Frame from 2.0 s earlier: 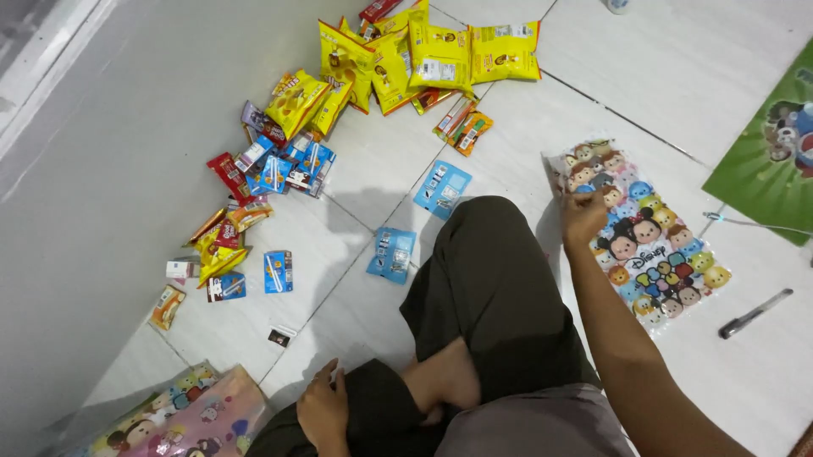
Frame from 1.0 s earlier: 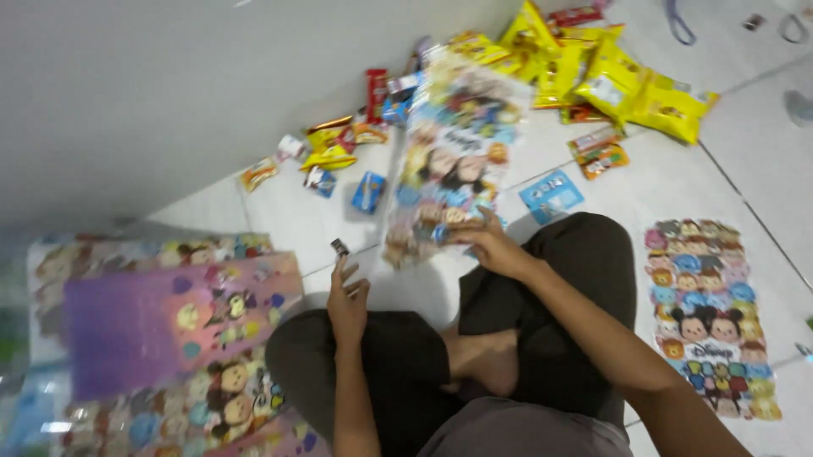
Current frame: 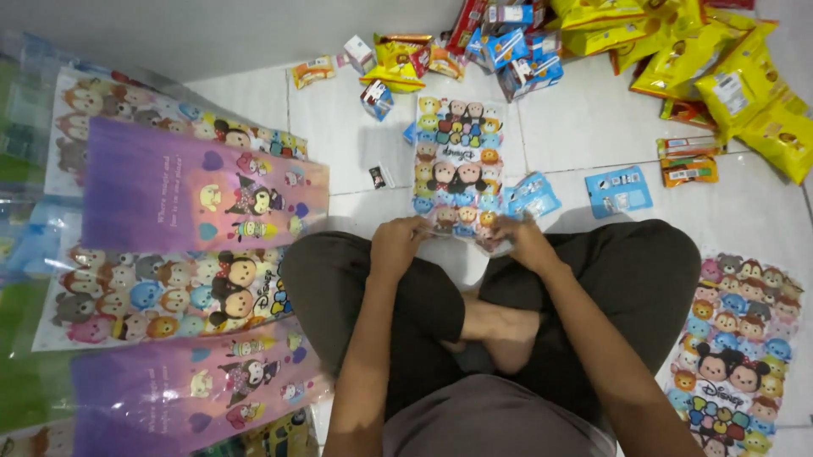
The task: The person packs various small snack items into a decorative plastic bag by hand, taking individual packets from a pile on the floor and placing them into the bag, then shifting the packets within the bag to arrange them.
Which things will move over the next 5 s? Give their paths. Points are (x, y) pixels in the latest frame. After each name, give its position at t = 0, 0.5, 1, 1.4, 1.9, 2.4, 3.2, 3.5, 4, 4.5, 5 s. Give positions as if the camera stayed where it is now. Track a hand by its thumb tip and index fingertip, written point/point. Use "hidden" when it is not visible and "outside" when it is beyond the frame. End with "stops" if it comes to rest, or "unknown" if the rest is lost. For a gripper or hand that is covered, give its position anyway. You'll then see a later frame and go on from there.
Disney Tsum Tsum plastic bag: (459, 171) (458, 166) (458, 165) (463, 160) (463, 159) (462, 160) (467, 160) (462, 156) (462, 150) (449, 147) (442, 143)
small blue milk carton: (412, 132) (412, 132) (412, 132) (412, 132) (412, 132) (380, 136) (446, 214) (441, 216) (445, 214) (441, 205) (436, 195)
red Good Time cookie packet: (466, 23) (466, 23) (466, 23) (466, 23) (466, 23) (466, 23) (466, 23) (466, 23) (466, 23) (466, 23) (491, 19)
left hand: (426, 234)/(428, 226) (434, 217)/(435, 209) (435, 229)/(438, 228) (437, 225)/(456, 215) (413, 158)/(398, 122) (380, 130)/(356, 117) (452, 221)/(443, 198) (436, 229)/(430, 204) (450, 225)/(455, 196) (445, 209)/(446, 185) (441, 198)/(443, 177)
right hand: (505, 248)/(495, 240) (500, 228)/(505, 227) (498, 234)/(499, 227) (485, 229)/(485, 224) (504, 220)/(501, 203) (502, 219)/(493, 206) (503, 220)/(493, 204) (498, 218)/(489, 201) (490, 164)/(485, 153) (435, 68)/(449, 22) (463, 68)/(482, 52)

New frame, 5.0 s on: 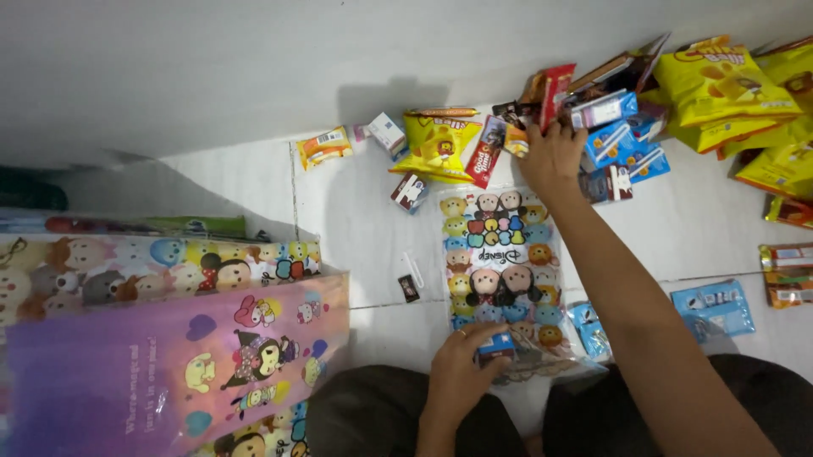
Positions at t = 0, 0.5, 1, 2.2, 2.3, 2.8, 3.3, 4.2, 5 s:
Disney Tsum Tsum plastic bag: (502, 277) (510, 291) (504, 288) (504, 291) (504, 292) (503, 293) (509, 295) (509, 269) (504, 297)
small blue milk carton: (495, 344) (496, 352) (491, 357) (496, 365) stops
small orange-yellow snack packet: hidden (626, 276) (532, 355) (526, 342) stops
red Good Time cookie packet: (553, 96) (598, 207) (598, 207) (634, 245) (611, 292) (550, 340) stops
orange-brown wafer packet: hidden (584, 110) (584, 110) (584, 110) (584, 110) (584, 110) (584, 110) (562, 97) (569, 332)
left hand: (506, 359)/(505, 325) (504, 370)/(506, 338) (499, 380)/(507, 348) (506, 385)/(520, 356) (507, 382)/(519, 353) (504, 376)/(515, 352) (498, 346)/(499, 324) (467, 294)/(464, 277) (465, 312)/(460, 294)
right hand: (511, 149)/(533, 128) (616, 287)/(641, 267) (547, 366)/(547, 345) (651, 279)/(692, 271) (635, 326)/(655, 309) (573, 331)/(562, 321) (564, 196)/(562, 171) (571, 118)/(574, 86) (568, 343)/(573, 327)

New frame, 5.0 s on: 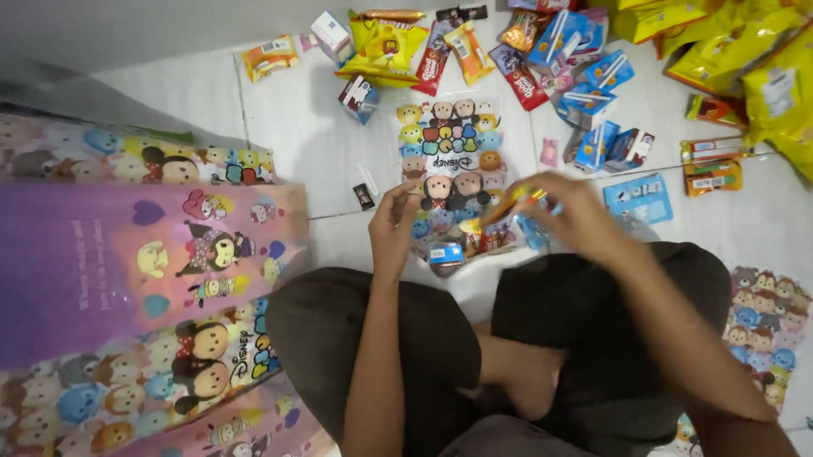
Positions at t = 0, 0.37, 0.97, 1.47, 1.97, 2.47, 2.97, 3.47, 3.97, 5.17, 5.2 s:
Disney Tsum Tsum plastic bag: (453, 180) (454, 183) (453, 173) (450, 159) (453, 172) (452, 188) (459, 184) (459, 176) (496, 213) (547, 317) (549, 315)
small blue milk carton: (445, 255) (445, 255) (445, 255) (445, 255) (445, 255) (445, 255) (445, 255) (445, 226) hidden hidden hidden
orange-brown wafer packet: (511, 203) (487, 240) (487, 240) (487, 240) (487, 240) (482, 232) (480, 227) hidden hidden hidden hidden
small black candy packet: (474, 13) (474, 13) (474, 13) (467, 12) (491, 153) hidden hidden hidden hidden hidden hidden
left hand: (416, 195)/(412, 182) (415, 214)/(411, 202) (418, 196)/(417, 187) (419, 173)/(422, 170) (416, 187)/(414, 178) (411, 219)/(407, 207) (418, 254)/(433, 237) (412, 239)/(412, 233) (412, 229)/(409, 225) (500, 271)/(460, 260) (500, 272)/(466, 263)
right hand: (508, 209)/(512, 194) (513, 195)/(509, 185) (518, 80)/(510, 65) (471, 39)/(475, 13) (498, 160)/(482, 144) (507, 242)/(495, 241) (517, 241)/(517, 227) (519, 224)/(523, 225) (568, 201)/(575, 202) (634, 241)/(686, 221) (637, 242)/(685, 224)

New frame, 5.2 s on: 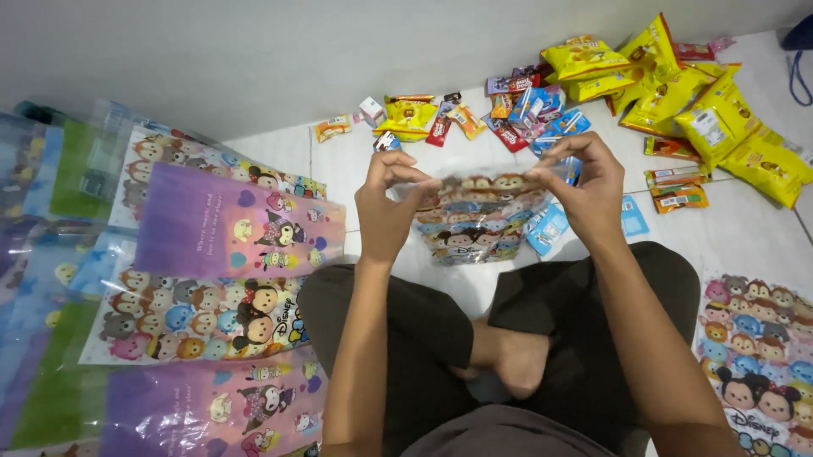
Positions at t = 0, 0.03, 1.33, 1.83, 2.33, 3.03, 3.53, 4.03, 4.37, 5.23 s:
Disney Tsum Tsum plastic bag: (476, 218) (477, 215) (465, 210) (467, 222) (468, 231) (477, 207) (479, 211) (476, 207) (472, 207) (218, 275)
yellow Chiki Balls bag: (408, 117) (408, 117) (408, 117) (413, 121) (428, 131) (401, 33) (450, 146) hidden hidden hidden
left hand: (439, 180)/(411, 166) (438, 179)/(414, 167) (426, 95)/(410, 76) (423, 120)/(409, 114) (424, 128)/(403, 131) (408, 57)/(412, 55) (448, 185)/(429, 154) (439, 226)/(411, 146) (433, 191)/(401, 214) (174, 312)/(175, 348)
right hand: (527, 169)/(553, 151) (528, 167)/(551, 151) (515, 201)/(511, 191) unknown

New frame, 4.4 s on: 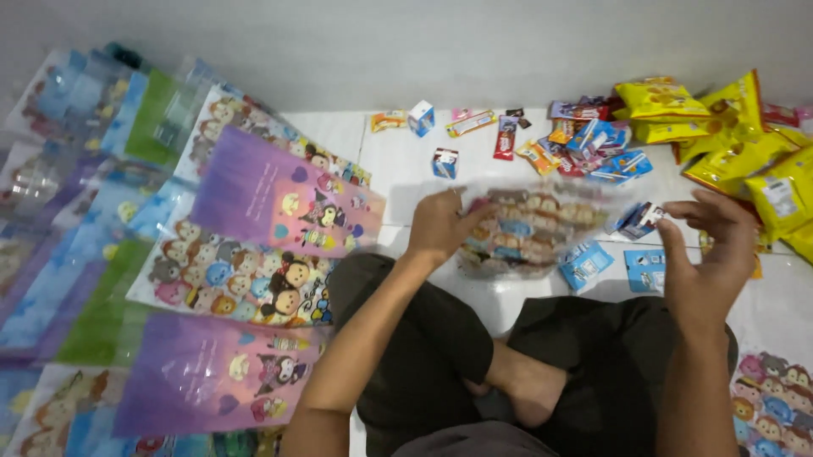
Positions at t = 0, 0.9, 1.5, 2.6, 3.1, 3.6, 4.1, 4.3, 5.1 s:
Disney Tsum Tsum plastic bag: (527, 228) (266, 242) (257, 241) stops
Disney Tsum Tsum plastic bag: (772, 406) (772, 406) (772, 406) (802, 311) (498, 220) (486, 209) (488, 204) (487, 205) (502, 195)
left hand: (492, 206)/(455, 221) (218, 267)/(213, 301) (376, 261)/(366, 250) (464, 283)/(466, 274) (459, 223)/(449, 197) (461, 270)/(472, 254) (463, 255)/(456, 248) (482, 266)/(484, 234) (465, 251)/(476, 250)
right hand: (663, 216)/(700, 199) (611, 240)/(627, 223) (641, 273)/(652, 260) (760, 321)/(787, 324) (515, 273)/(510, 274) (548, 263)/(553, 263) (533, 270)/(540, 263) (530, 279)/(542, 269) (546, 256)/(544, 255)

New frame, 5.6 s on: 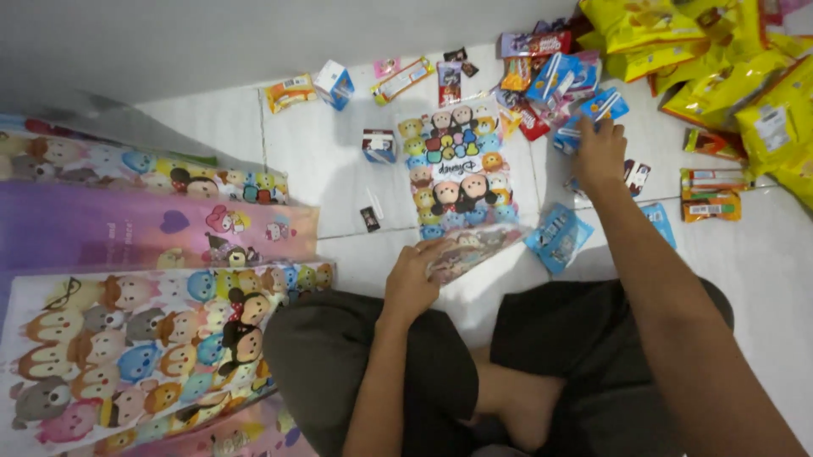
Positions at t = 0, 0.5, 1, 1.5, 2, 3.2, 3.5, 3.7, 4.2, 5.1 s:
Disney Tsum Tsum plastic bag: (460, 188) (452, 194) (453, 206) (458, 209) (460, 201) (458, 205) (455, 202) (455, 205) (453, 192) (455, 204)
small blue milk carton: (574, 133) (532, 210) (476, 265) (486, 269) (494, 264) stops
red Good Time cookie packet: (526, 118) (526, 118) (526, 118) (526, 118) (524, 115) (493, 240) (457, 259) (465, 251) stops
orange snack packet: (507, 119) (507, 119) (507, 119) (507, 119) (507, 119) (507, 119) (507, 119) (507, 119) (492, 109) (514, 202)
left hand: (433, 277)/(452, 244) (430, 286)/(450, 248) (432, 288)/(451, 255) (435, 284)/(451, 260) (439, 272)/(447, 250) (436, 271)/(450, 248) (438, 273)/(447, 252) (439, 268)/(448, 251) (435, 238)/(442, 235) (416, 243)/(420, 238)
right hand: (575, 151)/(581, 127) (519, 223)/(531, 184) (498, 270)/(493, 249) (490, 252)/(492, 233) (518, 149)/(524, 121) (505, 239)/(503, 226) (459, 252)/(452, 250) (482, 199)/(473, 190) (514, 137)/(521, 133) (546, 192)/(539, 190)

